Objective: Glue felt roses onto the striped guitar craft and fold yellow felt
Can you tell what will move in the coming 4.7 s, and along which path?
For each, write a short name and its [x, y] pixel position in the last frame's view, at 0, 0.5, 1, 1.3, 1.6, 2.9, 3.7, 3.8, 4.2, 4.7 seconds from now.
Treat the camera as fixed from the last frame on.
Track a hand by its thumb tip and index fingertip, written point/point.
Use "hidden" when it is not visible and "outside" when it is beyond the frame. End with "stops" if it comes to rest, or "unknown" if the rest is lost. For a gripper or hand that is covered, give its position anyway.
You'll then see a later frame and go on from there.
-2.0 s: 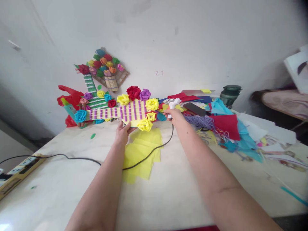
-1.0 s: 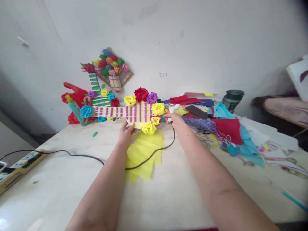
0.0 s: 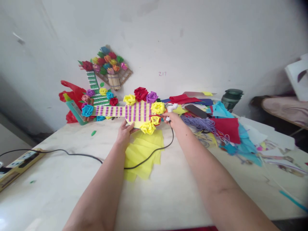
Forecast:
yellow and purple striped guitar craft with felt roses: [132, 112] [132, 112] [126, 112] [125, 112] [110, 111] [102, 107] [91, 100] [94, 101] [100, 102] [111, 102]
white hot glue gun with black cord: [171, 109] [170, 108] [180, 105] [179, 104] [172, 105] [158, 115] [124, 121] [124, 122] [123, 125] [122, 129]
left hand: [135, 124]/[131, 118] [135, 123]/[131, 118] [132, 123]/[128, 117] [131, 123]/[126, 117] [121, 119]/[113, 114] [113, 113]/[106, 108] [104, 108]/[95, 102] [106, 109]/[99, 104] [110, 111]/[104, 105] [117, 112]/[112, 106]
right hand: [162, 115]/[165, 113] [163, 114]/[164, 113] [172, 108]/[173, 108] [171, 107]/[173, 107] [165, 109]/[165, 110] [155, 121]/[158, 121] [122, 126]/[124, 126] unknown

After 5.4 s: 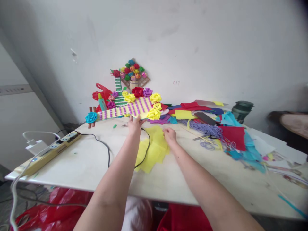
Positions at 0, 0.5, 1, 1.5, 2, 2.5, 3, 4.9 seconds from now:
yellow and purple striped guitar craft with felt roses: [132, 108] [112, 111] [105, 110] [103, 109] [105, 115] [108, 120] [105, 121] [103, 130]
white hot glue gun with black cord: [136, 124] [135, 123] [136, 119] [138, 117] [136, 124] stops
left hand: [140, 116]/[135, 111] [121, 117]/[115, 113] [114, 117]/[108, 113] [112, 115]/[105, 112] [114, 121]/[108, 117] [118, 125]/[112, 122] [118, 123]/[107, 125] unknown
right hand: [164, 129]/[163, 132] [136, 126]/[140, 125] [136, 124]/[139, 123] [142, 123]/[141, 118] [141, 125]/[137, 122] [146, 128]/[143, 125] [145, 129]/[143, 125] [160, 130]/[159, 126]

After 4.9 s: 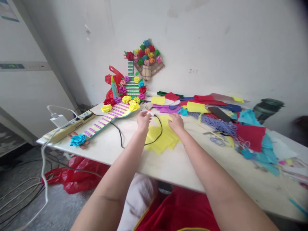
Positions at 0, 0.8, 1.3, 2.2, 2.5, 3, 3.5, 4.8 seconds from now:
stack of yellow felt sheets: [163, 133] [167, 136] [167, 135] [172, 131] [171, 131] [167, 131] [168, 131] [176, 130]
right hand: [169, 120]/[169, 115] [168, 130]/[171, 131] [165, 133]/[169, 133] [179, 123]/[179, 120] [180, 126]/[180, 122] [170, 127]/[172, 127] [173, 124]/[173, 125] [186, 119]/[187, 120]

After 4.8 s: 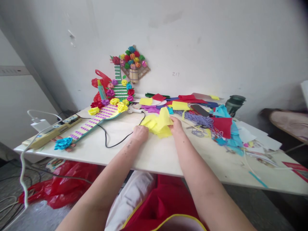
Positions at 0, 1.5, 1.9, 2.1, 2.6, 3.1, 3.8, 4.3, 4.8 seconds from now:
left hand: [145, 132]/[145, 133] [143, 127]/[146, 123] [151, 133]/[150, 132] [148, 131]/[148, 133] [144, 124]/[144, 126] unknown
right hand: [169, 116]/[171, 117] [170, 123]/[169, 123] [171, 120]/[170, 121] [171, 122]/[170, 122] [162, 123]/[162, 118] [153, 128]/[155, 123] [163, 126]/[162, 117] [159, 125]/[160, 122] [157, 125]/[159, 124]

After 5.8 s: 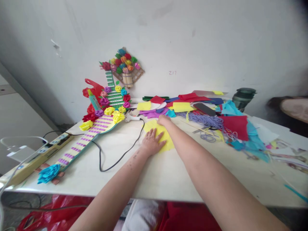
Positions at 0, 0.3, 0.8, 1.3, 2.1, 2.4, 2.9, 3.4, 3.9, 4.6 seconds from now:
stack of yellow felt sheets: [158, 135] [159, 135] [159, 135] [159, 134] [163, 136] [164, 136] [162, 135] [164, 135] [164, 134] [161, 129]
right hand: [158, 121]/[158, 120] [157, 120]/[160, 120] [158, 121]/[158, 120] [158, 121]/[157, 120] [163, 98]/[161, 98] [163, 113]/[162, 114] [169, 126]/[167, 126] [175, 124]/[175, 124] [165, 127]/[172, 128] [166, 127]/[169, 121]

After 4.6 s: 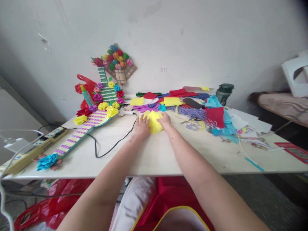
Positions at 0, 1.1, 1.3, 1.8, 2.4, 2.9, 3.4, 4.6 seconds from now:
left hand: [150, 126]/[150, 119] [154, 126]/[151, 120] [154, 125]/[150, 121] [152, 124]/[145, 120] [155, 124]/[153, 121] [154, 124]/[150, 121] [154, 124]/[148, 120] [147, 120]/[146, 116]
right hand: [157, 120]/[160, 114] [152, 122]/[153, 119] [154, 121]/[154, 119] stops

